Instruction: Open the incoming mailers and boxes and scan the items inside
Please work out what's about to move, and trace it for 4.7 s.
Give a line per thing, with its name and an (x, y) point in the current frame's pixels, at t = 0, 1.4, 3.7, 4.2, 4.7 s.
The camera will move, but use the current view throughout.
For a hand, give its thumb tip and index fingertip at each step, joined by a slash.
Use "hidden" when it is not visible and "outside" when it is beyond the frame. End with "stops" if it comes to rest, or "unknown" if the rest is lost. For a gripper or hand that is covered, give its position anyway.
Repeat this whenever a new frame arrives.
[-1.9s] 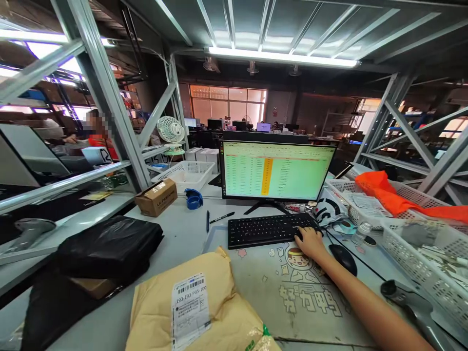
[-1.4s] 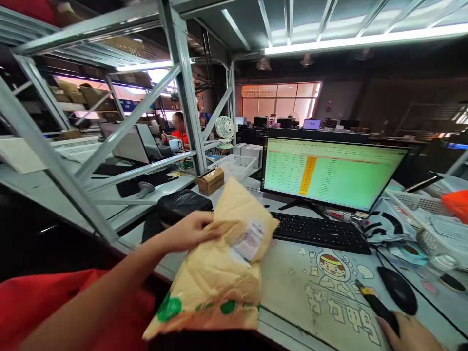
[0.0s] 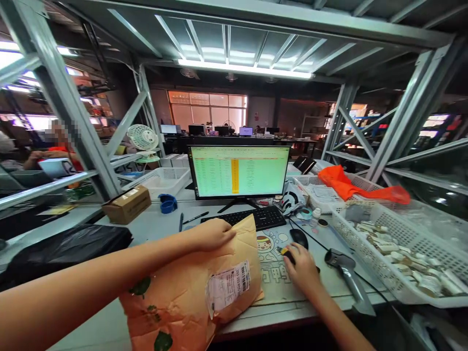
yellow padded mailer: (194, 291) (189, 310) hidden hidden outside
black and yellow utility knife: (290, 256) (302, 262) stops
white and pale yellow product pouch: hidden (247, 273) (279, 264) (264, 262) (255, 258)
left hand: (236, 233)/(228, 245) (219, 226)/(214, 239) (348, 269)/(358, 267) (265, 274)/(267, 253) (251, 264)/(249, 262)
right hand: (285, 261)/(283, 251) (255, 284)/(249, 265) unknown

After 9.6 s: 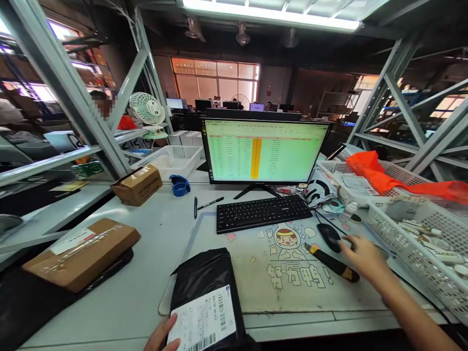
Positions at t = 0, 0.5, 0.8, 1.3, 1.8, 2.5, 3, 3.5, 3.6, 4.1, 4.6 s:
black and yellow utility knife: (332, 262) (326, 259) (322, 257) (328, 280) (335, 293) (255, 337) (339, 246) (335, 273) stops
bulky black plastic mailer: hidden hidden hidden (235, 289) (220, 282) (237, 304) (232, 331) (238, 317) (236, 316) (242, 344) (251, 350)
pale blue product box: hidden hidden hidden hidden hidden hidden hidden hidden (228, 325) (241, 315) (244, 320)

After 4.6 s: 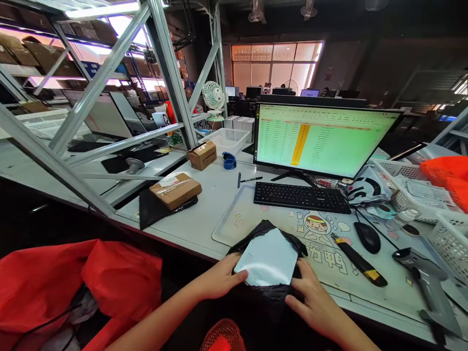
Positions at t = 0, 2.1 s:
grey barcode scanner: (429, 285) (417, 280)
bulky black plastic mailer: (269, 278) (298, 276)
pale blue product box: (267, 259) (291, 238)
left hand: (250, 271)/(253, 256) (287, 268)/(259, 231)
right hand: (284, 296)/(287, 295) (399, 270)/(405, 271)

